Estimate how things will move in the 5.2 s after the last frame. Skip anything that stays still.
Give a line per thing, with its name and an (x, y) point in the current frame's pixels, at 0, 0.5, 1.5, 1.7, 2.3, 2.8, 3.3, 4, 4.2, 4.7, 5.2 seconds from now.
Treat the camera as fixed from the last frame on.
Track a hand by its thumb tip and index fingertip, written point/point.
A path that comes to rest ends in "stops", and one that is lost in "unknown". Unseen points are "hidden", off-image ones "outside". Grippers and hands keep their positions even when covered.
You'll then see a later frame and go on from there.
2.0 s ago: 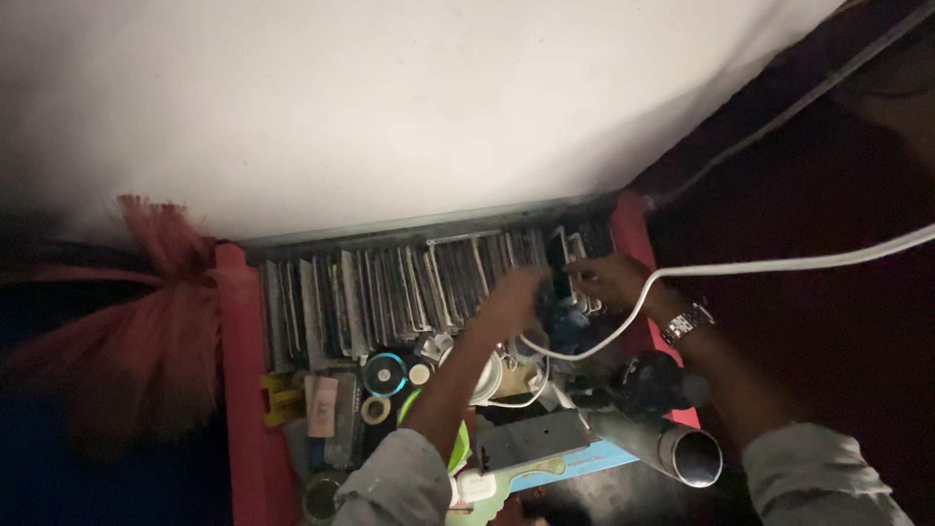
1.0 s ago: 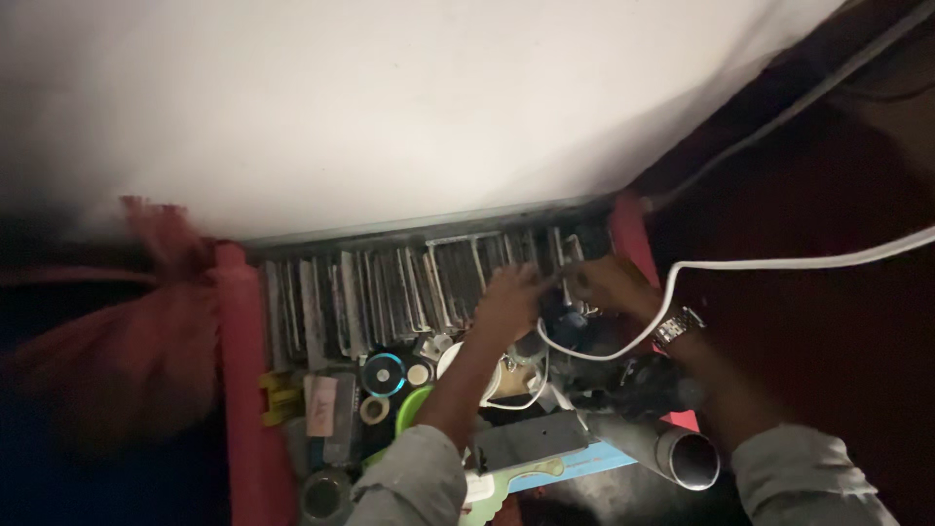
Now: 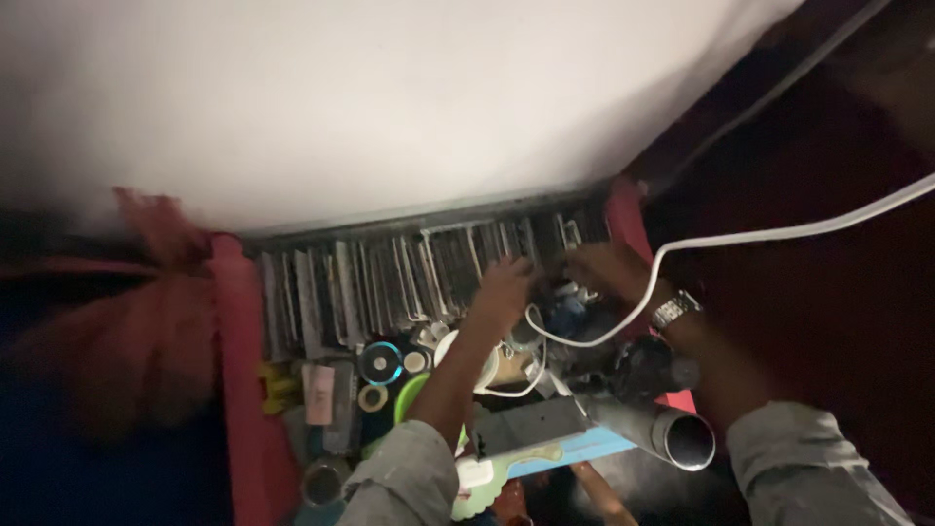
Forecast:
left hand: (527, 294)/(537, 280) (513, 301)/(531, 276) (539, 320)/(559, 276) (520, 288)/(532, 267) (525, 290)/(531, 284) (531, 299)/(542, 276) (532, 300)/(526, 267) (522, 302)/(537, 280) (521, 297)/(523, 271) stops
right hand: (569, 275)/(566, 265) (574, 276)/(571, 267) (563, 272)/(571, 271) (573, 258)/(584, 271) (554, 270)/(570, 269) (541, 278)/(549, 269) (556, 276)/(531, 251) (545, 273)/(546, 257) (548, 271)/(558, 243) (553, 267)/(564, 259) (562, 264)/(568, 261)

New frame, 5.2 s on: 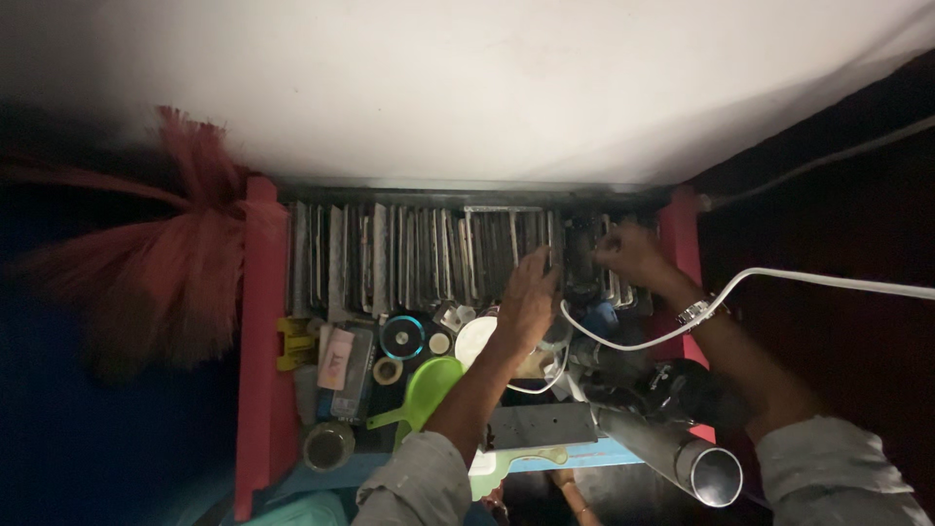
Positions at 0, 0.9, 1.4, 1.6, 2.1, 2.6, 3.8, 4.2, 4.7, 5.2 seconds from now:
left hand: (559, 290)/(563, 257) (550, 301)/(576, 272) (553, 288)/(559, 255) (552, 292)/(565, 265) (586, 285)/(571, 260) (586, 292)/(575, 277) (557, 287)/(559, 260) (557, 285)/(563, 256) (557, 290)/(573, 263) (556, 287)/(569, 253)
right hand: (597, 257)/(603, 254) (586, 265)/(574, 250) (591, 266)/(586, 249) (594, 273)/(587, 248) (590, 264)/(589, 250) (589, 260)/(599, 264) (605, 266)/(604, 266) (592, 264)/(604, 271) (586, 255)/(590, 236) (583, 264)/(565, 243)

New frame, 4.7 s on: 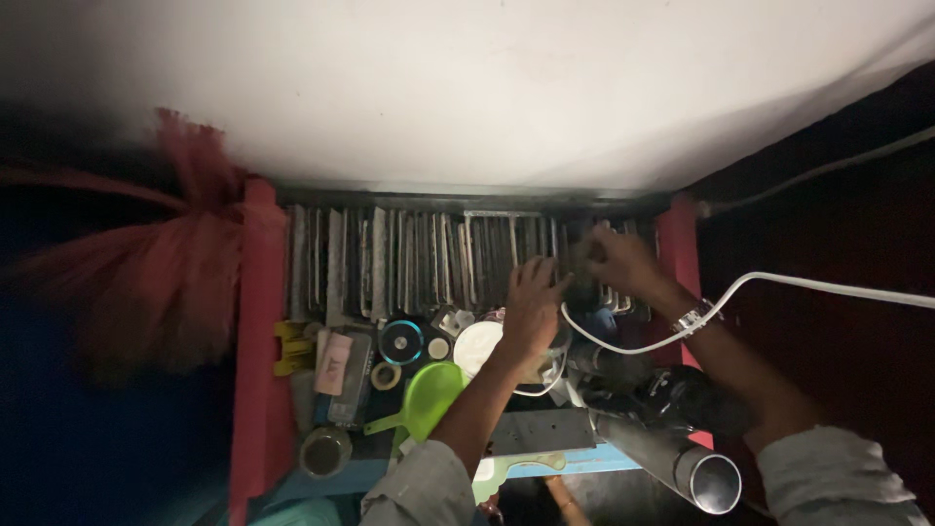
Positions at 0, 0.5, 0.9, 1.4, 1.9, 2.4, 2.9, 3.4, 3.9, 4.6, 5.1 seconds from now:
left hand: (556, 298)/(572, 271) (554, 294)/(568, 261) (553, 313)/(566, 286) (559, 302)/(563, 281) (548, 307)/(544, 277) (570, 320)/(580, 285) (552, 309)/(556, 275) (558, 324)/(547, 279) (568, 322)/(575, 282) (577, 335)/(578, 299) (561, 358)/(578, 326)
right hand: (584, 263)/(588, 245) (581, 272)/(564, 251) (586, 275)/(564, 258) (583, 272)/(574, 260) (583, 273)/(571, 253) (581, 272)/(571, 246) (582, 275)/(569, 253) (588, 274)/(568, 256) (604, 270)/(588, 242) (694, 509)/(663, 477) (541, 282)/(544, 272)

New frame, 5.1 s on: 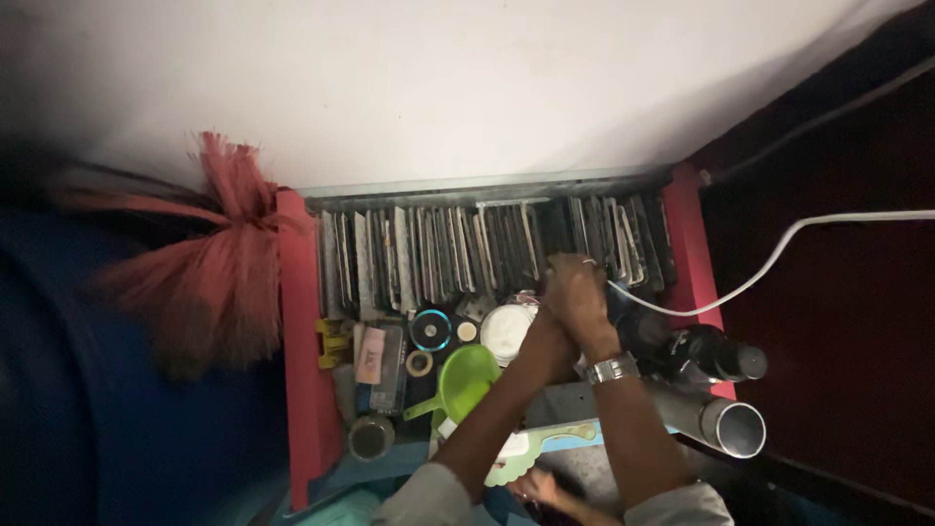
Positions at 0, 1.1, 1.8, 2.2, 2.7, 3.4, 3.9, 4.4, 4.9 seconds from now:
thin silver strip: (513, 202) (509, 216) (565, 416) hidden hidden hidden hidden hidden hidden
left hand: (573, 346)/(588, 313) (493, 224)/(492, 221) (550, 439)/(552, 438) (549, 393)/(550, 391) (534, 302)/(532, 300) (542, 307)/(538, 278) (543, 311)/(528, 280) (522, 301)/(515, 289) (513, 309)/(509, 289)
right hand: (550, 274)/(551, 264) (556, 298)/(554, 275) (572, 285)/(560, 274) (567, 287)/(559, 272) (539, 296)/(557, 275) (563, 288)/(561, 276) (547, 283)/(554, 276) (528, 294)/(550, 274) (522, 277)/(544, 274)

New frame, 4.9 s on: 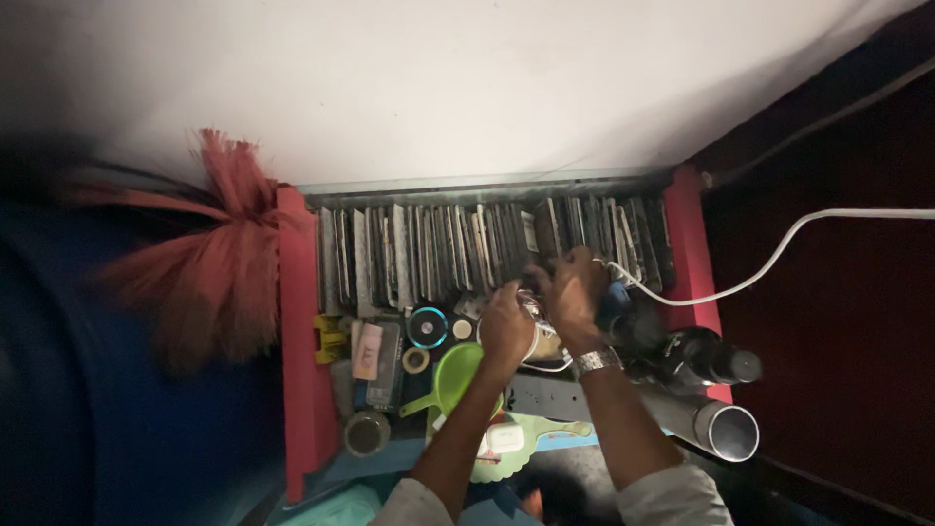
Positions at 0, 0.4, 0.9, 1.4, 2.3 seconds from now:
left hand: (520, 302)/(517, 282) (522, 303)/(524, 277) (554, 306)/(551, 275) (551, 326)/(559, 282) (548, 320)/(546, 276)
right hand: (530, 270)/(552, 268) (543, 270)/(555, 260) (548, 262)/(560, 258) stops

